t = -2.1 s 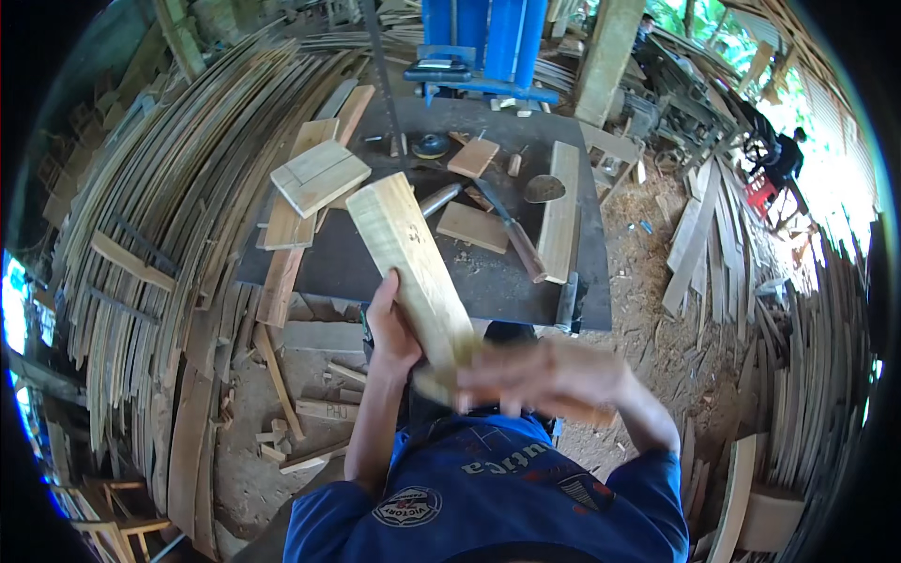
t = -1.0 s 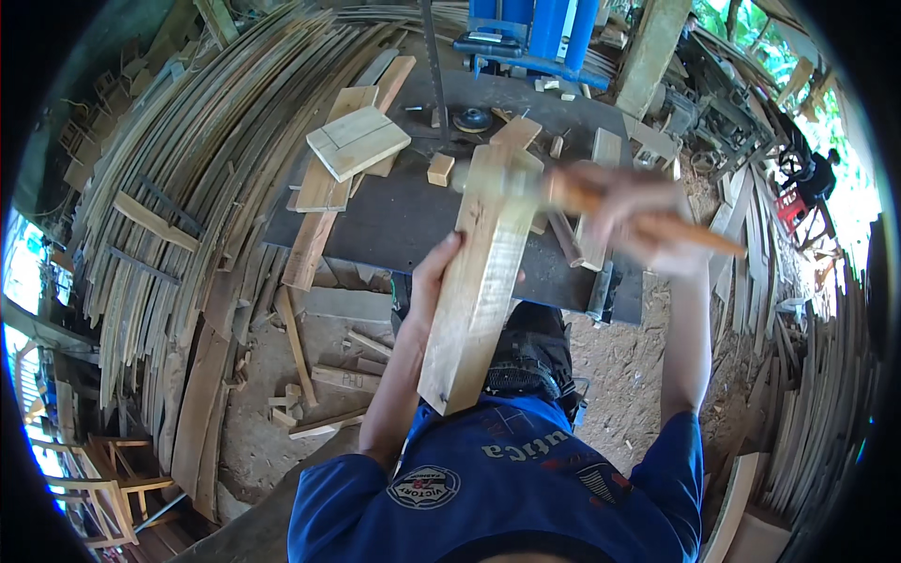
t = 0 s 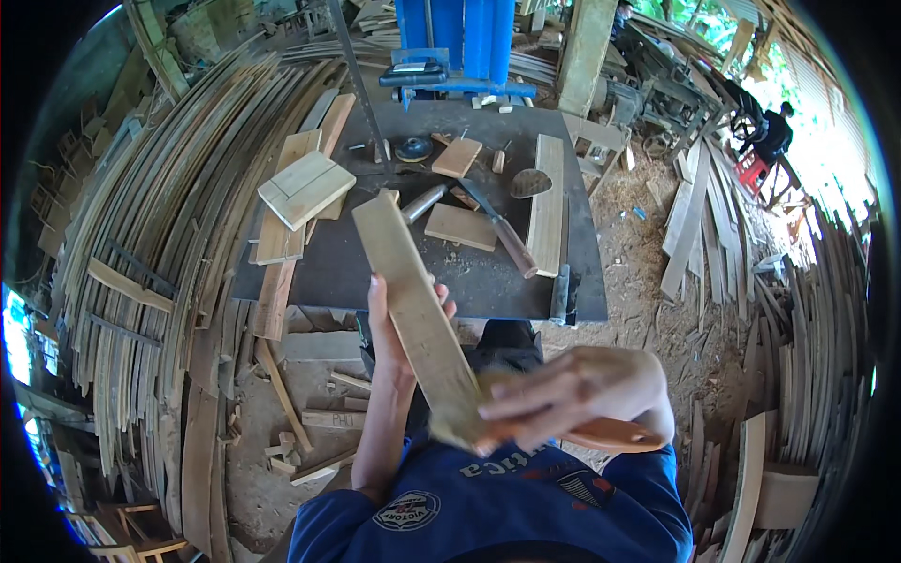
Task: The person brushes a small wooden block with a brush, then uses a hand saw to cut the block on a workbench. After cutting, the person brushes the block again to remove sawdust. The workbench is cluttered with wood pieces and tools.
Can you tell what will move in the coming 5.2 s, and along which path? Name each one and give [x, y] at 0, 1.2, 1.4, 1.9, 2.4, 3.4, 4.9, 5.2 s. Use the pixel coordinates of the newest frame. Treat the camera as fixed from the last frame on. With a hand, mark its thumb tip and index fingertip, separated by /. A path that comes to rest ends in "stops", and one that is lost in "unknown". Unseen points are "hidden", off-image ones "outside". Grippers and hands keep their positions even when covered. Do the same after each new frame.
long pale wooden block: [415, 310] [302, 261] [304, 252] [307, 238] [307, 239] [306, 240] [312, 234] [304, 237]
orange-handled paintbrush: [528, 422] [501, 294] [492, 276] [474, 249] [424, 247] [379, 254] [476, 247] [472, 286]
left hand: [364, 276]/[423, 273] [336, 259]/[280, 250] [341, 256]/[288, 242] [341, 250]/[303, 236] stops
right hand: [541, 431]/[518, 439] [494, 301]/[486, 294] [490, 287]/[485, 286] [472, 253]/[463, 246] [421, 254]/[415, 251] [391, 259]/[386, 265] [477, 268]/[473, 269] [475, 296]/[471, 292]

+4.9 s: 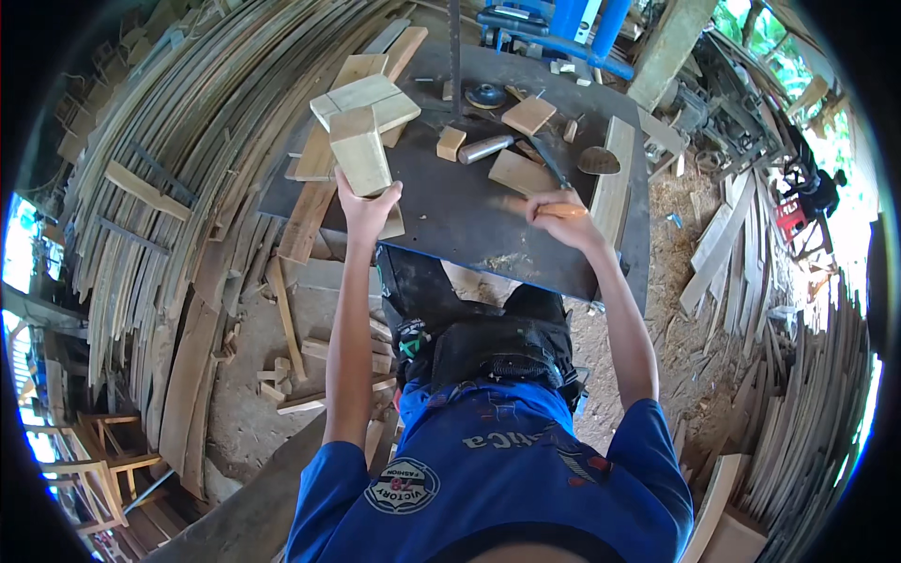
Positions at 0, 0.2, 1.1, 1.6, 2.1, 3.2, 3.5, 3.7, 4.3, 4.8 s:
orange-handled paintbrush: [535, 208] [520, 247] [556, 280] [565, 266] [547, 276] [549, 272] [536, 273] [568, 226] [538, 224] [534, 241]
right hand: [531, 230]/[526, 231] [521, 258]/[518, 253] [558, 283]/[556, 280] [562, 273]/[559, 272] [539, 276]/[538, 274] [545, 272]/[547, 268] [535, 276]/[535, 272] [559, 234]/[557, 231] [545, 231]/[539, 229] [535, 254]/[531, 254]

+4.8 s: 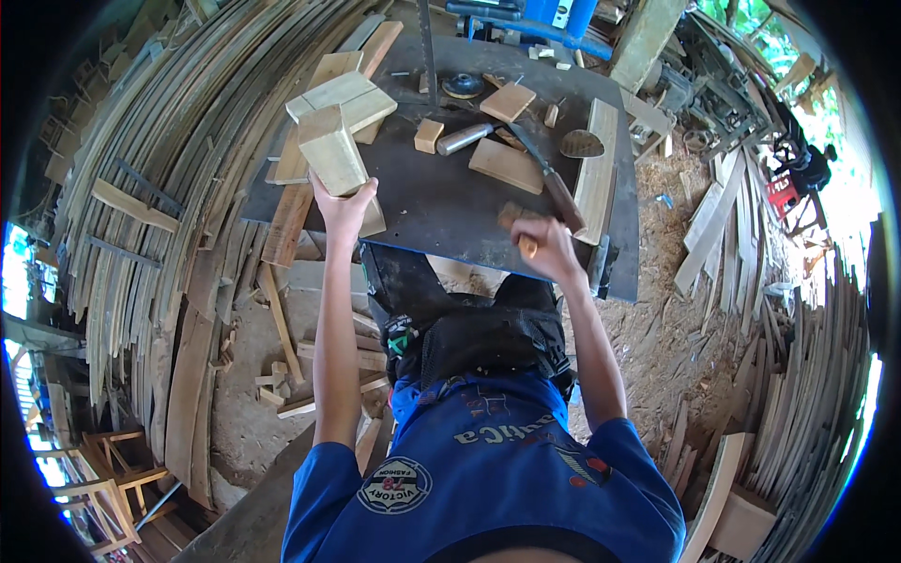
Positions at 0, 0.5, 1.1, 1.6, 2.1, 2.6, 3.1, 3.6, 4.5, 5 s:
long pale wooden block: [334, 158] [329, 160] [327, 160] [312, 184] [251, 353] [273, 299] [306, 296] [347, 278] [394, 161] [388, 170]
orange-handled paintbrush: [521, 229] [481, 269] [454, 208] [448, 225] [381, 209] [358, 169] [367, 255] [428, 212] [548, 283] [548, 306]
left hand: [374, 178]/[333, 152] [373, 183]/[331, 156] [371, 183]/[333, 159] [344, 207]/[325, 186] [232, 369]/[217, 326] [250, 314]/[255, 289] [284, 307]/[294, 281] [305, 291]/[324, 266] [386, 186]/[356, 163] [473, 181]/[476, 134]
right hand: [523, 242]/[518, 243] [492, 282]/[486, 278] [463, 215]/[451, 219] [459, 234]/[450, 236] [396, 218]/[391, 219] [355, 180]/[352, 181] [377, 260]/[377, 251] [425, 235]/[424, 229] [546, 289]/[549, 285] [572, 301]/[561, 303]

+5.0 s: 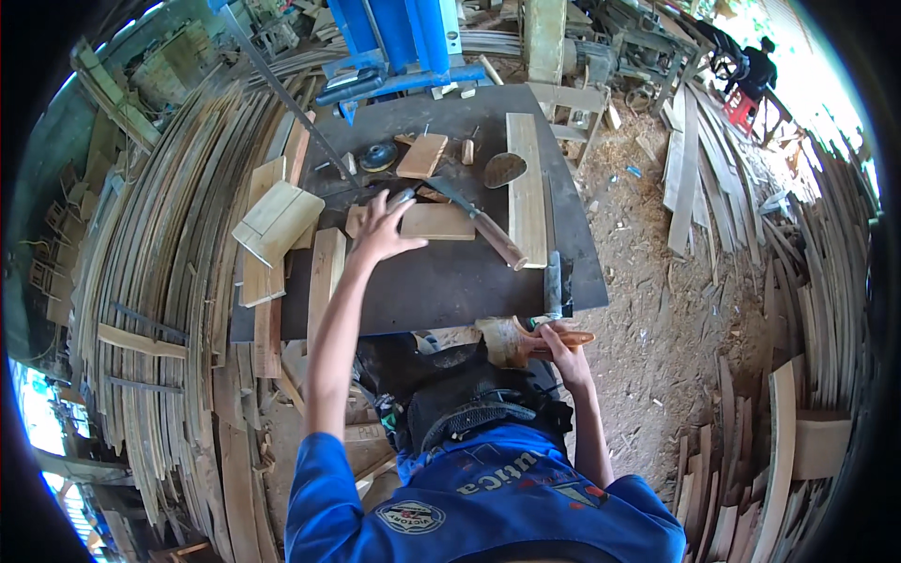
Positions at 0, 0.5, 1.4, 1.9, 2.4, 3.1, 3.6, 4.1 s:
orange-handled paintbrush: [524, 341] [515, 345] [577, 298] [548, 324] [525, 320] [517, 219] [455, 139] [419, 143]
wooden-handled machete: [477, 218] [477, 218] [487, 229] [363, 270] [367, 264] [340, 258] [318, 253] [318, 253]
flat tan wooden board: [436, 221] [425, 233] [307, 255] stops
metal-handled chisel: [398, 200] [373, 224] [283, 298] stops
reddish wooden board with nail: [421, 156] [421, 156] [421, 156] [421, 156] [421, 156] [424, 218] [461, 254] [455, 286]
small wooden cube: [356, 220] [364, 199] stops
left hand: [418, 246]/[405, 200] [418, 259]/[387, 229] [482, 210]/[441, 198] [372, 300]/[365, 256] [384, 282]/[383, 259] [435, 240]/[399, 216] [456, 284]/[442, 236] [437, 193]/[440, 186]
right hand: [544, 328]/[536, 333] [530, 335]/[523, 341] [608, 308]/[597, 306] [583, 311]/[569, 315] [542, 315]/[538, 319] [540, 224]/[535, 223] [441, 135]/[445, 133] [435, 142]/[430, 143]

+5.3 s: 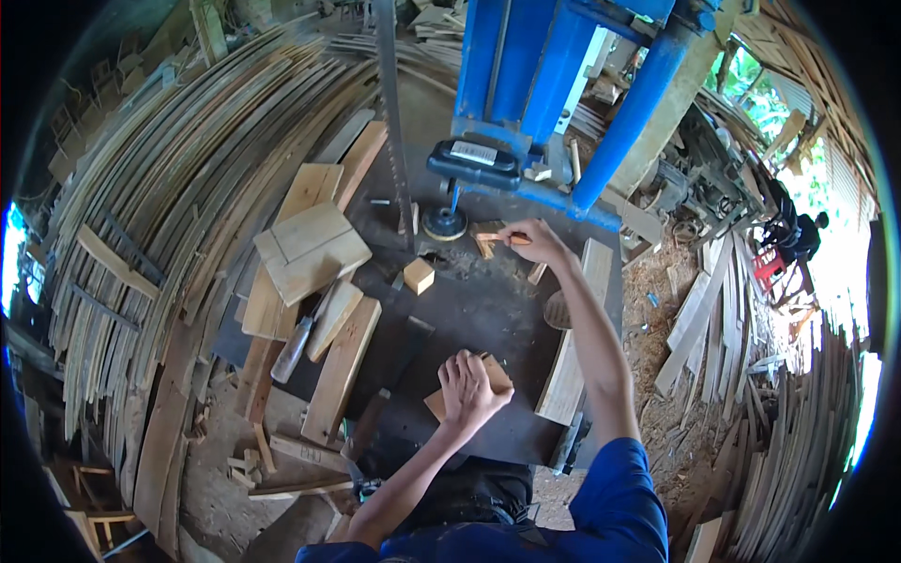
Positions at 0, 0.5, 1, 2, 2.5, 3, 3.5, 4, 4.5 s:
orange-handled paintbrush: [497, 235] [469, 265] [517, 228] [560, 222] [566, 240] [507, 288] [473, 404] [469, 434] [467, 458]
reddish wooden board with nail: [473, 388] [455, 409] [383, 366] [348, 354] [354, 352] [348, 348] [349, 342] stops
rough yellowish wood scrap: [484, 248] [487, 352] [487, 352] [487, 352] [487, 352] [487, 352] [447, 424] [433, 443] hidden
short brown wood scrap: [536, 272] [536, 272] [536, 272] [536, 272] [536, 272] [501, 313] [468, 419] [459, 445] hidden
left hand: [506, 389]/[476, 358] [487, 412]/[468, 377] [406, 387]/[369, 346] [365, 360]/[334, 339] [367, 360]/[335, 340] [365, 357]/[333, 335] stops
right hand: [511, 245]/[506, 245] [497, 254]/[483, 252] [526, 241]/[525, 235] [571, 217]/[576, 217] [565, 232]/[563, 228] [521, 287]/[511, 286] [497, 419]/[491, 420] [492, 455]/[489, 455] [495, 483]/[492, 480]

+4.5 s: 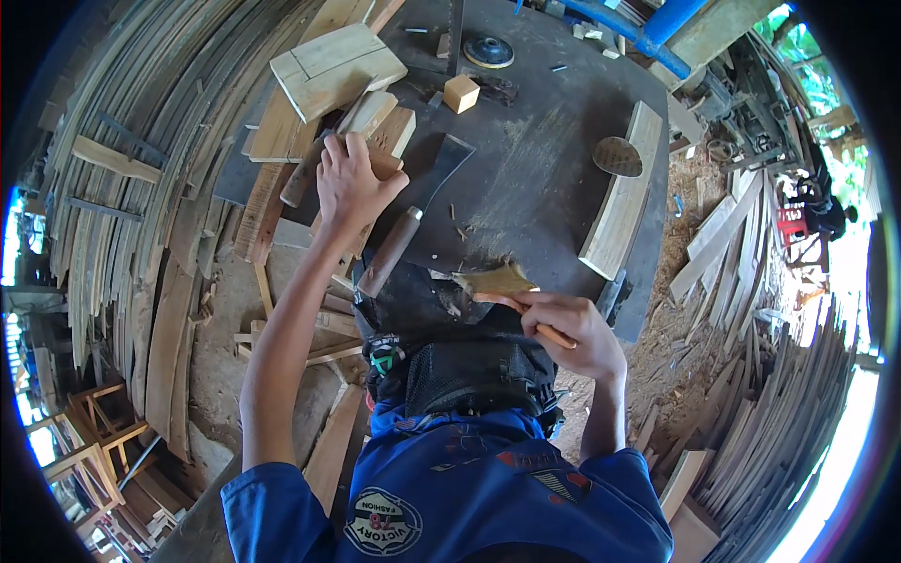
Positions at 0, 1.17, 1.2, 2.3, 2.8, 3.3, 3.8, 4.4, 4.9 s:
orange-handled paintbrush: [510, 294] [496, 209] [496, 233] [465, 314] [461, 319] [462, 316] hidden hidden [493, 324]
reddish wooden board with nail: [377, 165] [354, 169] [359, 167] [367, 164] [373, 165] [370, 164] stops
left hand: [397, 174]/[359, 146] [374, 174]/[342, 154] [377, 173]/[344, 153] [388, 165]/[354, 154] [392, 164]/[359, 154] [388, 165]/[356, 156] stops
right hand: [538, 329]/[536, 324] [488, 232]/[494, 224] [484, 264]/[489, 256] [459, 311]/[458, 310] [460, 312]/[457, 312] [473, 306]/[469, 306] [461, 306]/[456, 304] [460, 295]/[455, 288] [520, 338]/[513, 328]

